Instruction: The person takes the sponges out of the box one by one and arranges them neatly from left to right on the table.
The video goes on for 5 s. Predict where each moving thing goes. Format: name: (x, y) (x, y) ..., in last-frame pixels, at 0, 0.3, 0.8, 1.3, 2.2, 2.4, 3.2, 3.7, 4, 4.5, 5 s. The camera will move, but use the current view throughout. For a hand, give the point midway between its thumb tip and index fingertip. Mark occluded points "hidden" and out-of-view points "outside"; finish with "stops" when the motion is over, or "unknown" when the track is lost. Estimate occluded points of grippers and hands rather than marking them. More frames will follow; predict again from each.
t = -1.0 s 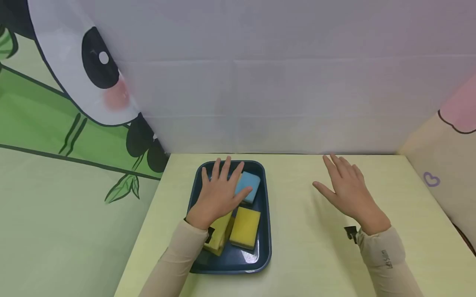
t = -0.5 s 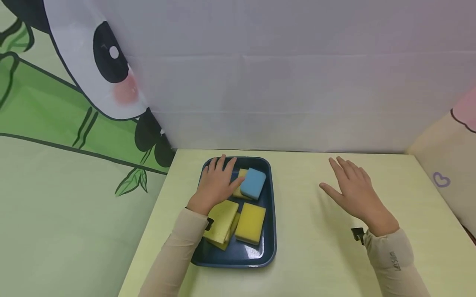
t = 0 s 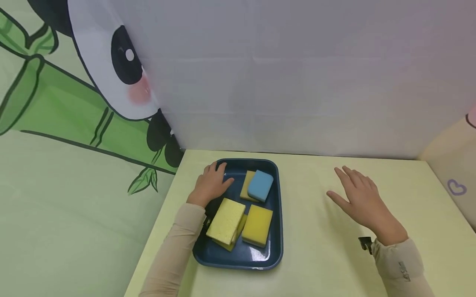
blue sponge: (260, 186) (260, 186) (260, 186) (260, 186) (258, 189) (258, 189) (258, 184) (266, 179) (280, 178) (302, 179) (307, 182)
left hand: (222, 170) (214, 172) (203, 177) stops
right hand: (324, 180) (323, 185) (319, 190) (299, 185) (250, 184) (246, 184) (244, 180) (253, 176) (268, 174) (291, 175) (296, 178)

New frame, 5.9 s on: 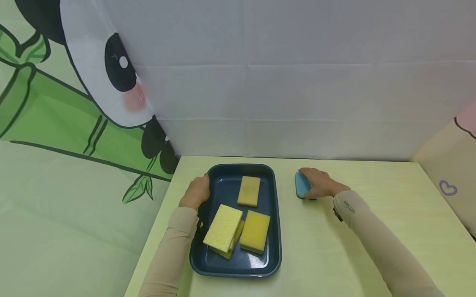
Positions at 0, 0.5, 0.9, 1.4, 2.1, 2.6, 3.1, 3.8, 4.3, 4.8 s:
thick golden-yellow sponge: (255, 230) (255, 230) (255, 230) (255, 230) (252, 231) (252, 232) (253, 232) (255, 225) (263, 217) (282, 204)
right hand: (294, 181) (286, 184) (277, 191) (261, 204) (242, 225) (241, 230) (240, 227) (243, 222) (250, 215) (270, 203)

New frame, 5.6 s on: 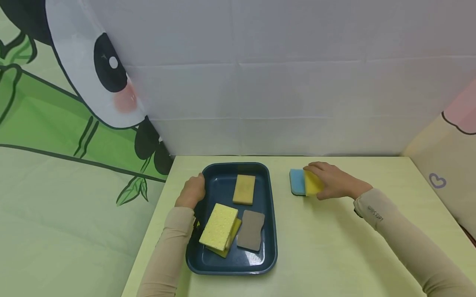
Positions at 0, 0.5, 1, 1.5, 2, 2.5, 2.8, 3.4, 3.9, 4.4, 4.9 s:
thick golden-yellow sponge: (315, 182) (324, 180) (324, 181) (323, 181) (324, 181) (324, 177) (324, 181) stops
right hand: (304, 180) (311, 177) (310, 179) (310, 180) (310, 180) (309, 176) (302, 176) (283, 184) (269, 189) (247, 200) (224, 209)

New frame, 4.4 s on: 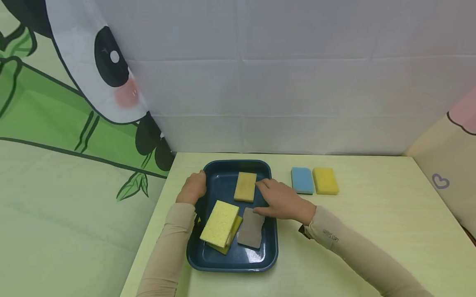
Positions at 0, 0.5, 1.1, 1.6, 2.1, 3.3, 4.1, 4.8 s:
large pale yellow sponge: (219, 224) (219, 224) (219, 223) (219, 223) (221, 223) (241, 206) (293, 189) (329, 179)
right hand: (249, 197) (226, 206) (210, 218) (209, 224) (209, 223) (229, 207) (281, 189) (319, 177)

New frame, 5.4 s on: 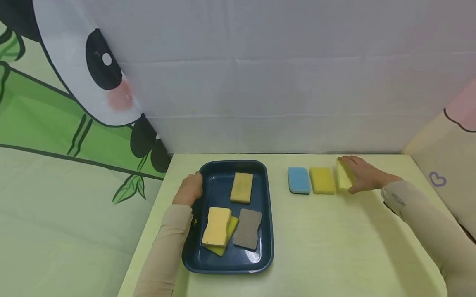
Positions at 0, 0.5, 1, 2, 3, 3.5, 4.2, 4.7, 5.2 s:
wavy-edged yellow sponge: (217, 227) (217, 227) (217, 227) (217, 227) (217, 227) (217, 227) (215, 226) (213, 227) (226, 218)
right hand: (336, 174) (334, 180) (334, 181) (311, 175) (252, 190) (224, 208) (208, 228) (204, 228) (214, 217)

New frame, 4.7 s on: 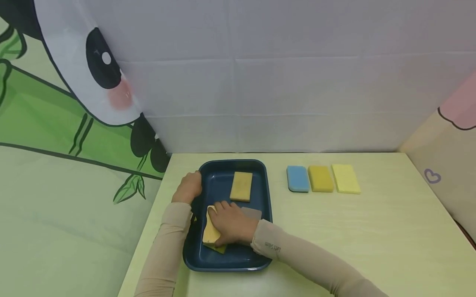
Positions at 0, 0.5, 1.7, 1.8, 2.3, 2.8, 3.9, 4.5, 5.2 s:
wavy-edged yellow sponge: (214, 225) (228, 216) (298, 189) (303, 188) (332, 178) (357, 172) (369, 176) (368, 176) (371, 172)
right hand: (205, 226) (216, 215) (288, 187) (293, 186) (324, 177) (350, 172) (360, 176) (358, 176) (318, 171)

